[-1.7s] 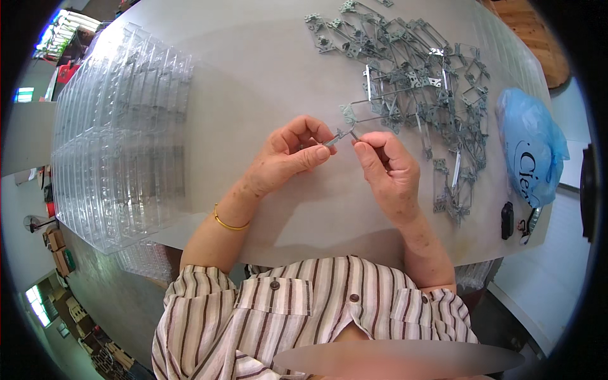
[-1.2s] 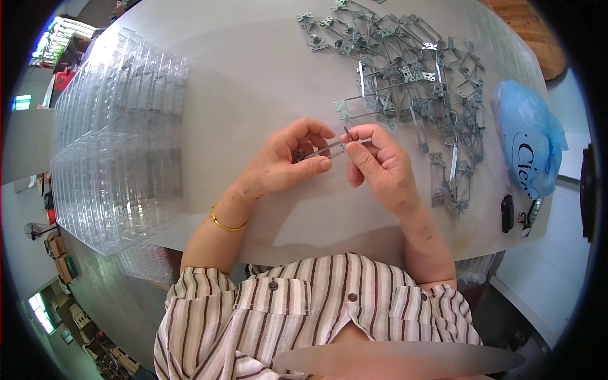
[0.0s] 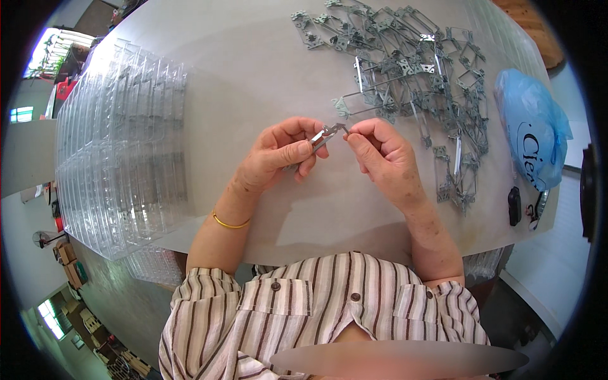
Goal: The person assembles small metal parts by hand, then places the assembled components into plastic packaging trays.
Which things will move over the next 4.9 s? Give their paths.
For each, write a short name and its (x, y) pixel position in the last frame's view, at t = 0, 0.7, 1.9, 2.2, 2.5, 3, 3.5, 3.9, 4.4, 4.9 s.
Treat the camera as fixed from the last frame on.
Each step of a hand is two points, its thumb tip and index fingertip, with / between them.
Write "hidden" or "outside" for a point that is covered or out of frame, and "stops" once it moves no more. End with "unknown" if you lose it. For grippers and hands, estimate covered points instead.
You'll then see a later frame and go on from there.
gray metal frame bracket: (314, 144) (329, 155) (328, 150) (333, 154) (325, 148) (308, 134) (321, 138) (319, 152) (321, 135) (322, 136)
small thin metal file: (346, 131) (352, 145) (345, 141) (350, 142) (344, 145) (340, 133) (358, 128) (349, 143) (348, 131) (348, 131)
left hand: (307, 143)/(324, 128) (320, 164)/(334, 145) (317, 166)/(336, 140) (326, 175)/(340, 144) (321, 169)/(335, 134) (309, 157)/(308, 112) (300, 142)/(317, 126) (307, 137)/(310, 159) (308, 139)/(318, 142) (314, 148)/(318, 144)
right hand: (353, 140)/(352, 141) (359, 134)/(348, 146) (351, 150)/(360, 145) (351, 152)/(353, 155) (355, 151)/(353, 156) (347, 140)/(347, 144) (358, 140)/(370, 134) (351, 151)/(360, 143) (356, 141)/(359, 136) (355, 142)/(361, 130)

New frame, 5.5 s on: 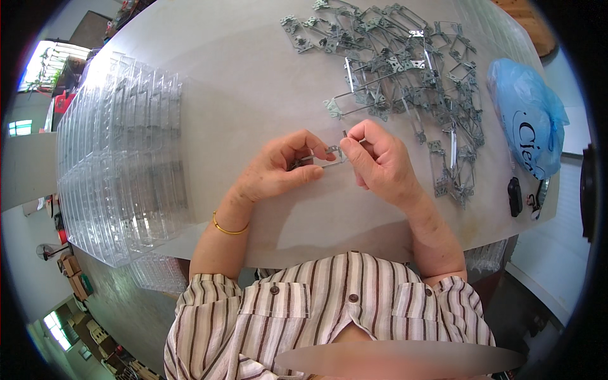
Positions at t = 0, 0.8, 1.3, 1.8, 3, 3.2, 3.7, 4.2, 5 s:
gray metal frame bracket: (321, 159) (305, 138) (318, 141) (323, 154) (322, 142) (322, 143) (315, 142) stops
left hand: (320, 173)/(322, 160) (294, 134)/(301, 142) (304, 148)/(317, 149) (309, 159)/(322, 160) (312, 152)/(321, 158) (313, 156)/(318, 160) (309, 156)/(309, 140) (305, 157)/(319, 130) (308, 154)/(323, 127)

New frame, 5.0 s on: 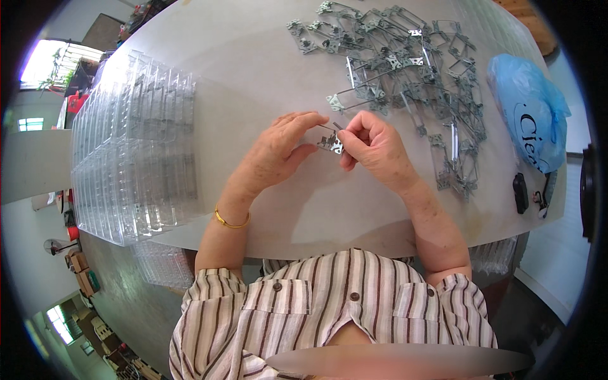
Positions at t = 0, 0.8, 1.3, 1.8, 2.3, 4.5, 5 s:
gray metal frame bracket: (318, 140) (302, 140) (283, 151) (279, 147) (282, 148) hidden hidden
small thin metal file: (338, 127) (324, 143) (320, 148) (306, 162) hidden hidden (275, 220)
left hand: (312, 147)/(325, 121) (309, 159)/(304, 152) (280, 171)/(277, 165) (270, 169)/(263, 161) (280, 157)/(272, 160) (100, 196)/(99, 202) (103, 196)/(102, 204)
right hand: (343, 134)/(349, 140) (328, 149)/(333, 154) (325, 156)/(332, 160) (312, 170)/(320, 169) (290, 217)/(292, 212) unknown

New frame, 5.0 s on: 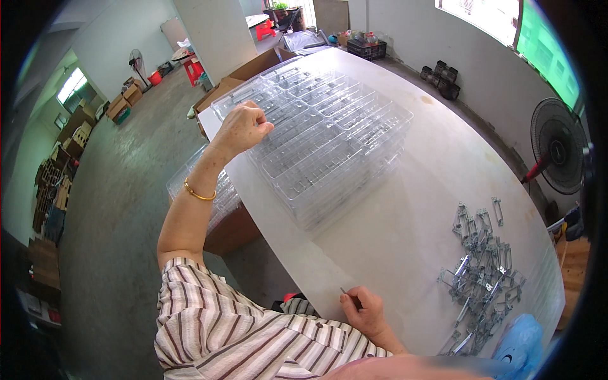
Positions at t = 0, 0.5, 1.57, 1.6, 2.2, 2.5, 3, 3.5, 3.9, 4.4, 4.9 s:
left hand: (271, 128)/(261, 129) (271, 124)/(260, 126) (386, 259)/(393, 256) (396, 259)/(399, 255) (414, 267)/(413, 270) (413, 268)/(416, 271) (412, 268)/(414, 272) (408, 271)/(409, 272) (410, 268)/(407, 270) (407, 266)/(402, 267) (405, 266)/(404, 268)
right hand: (344, 297)/(351, 298) (345, 297)/(350, 298) (368, 285)/(366, 284) (377, 281)/(373, 280) (409, 272)/(401, 272) (413, 271)/(407, 268) (411, 272)/(406, 268) (408, 275)/(404, 271) (409, 273)/(403, 272) (403, 273)/(395, 273) (403, 272)/(394, 272)

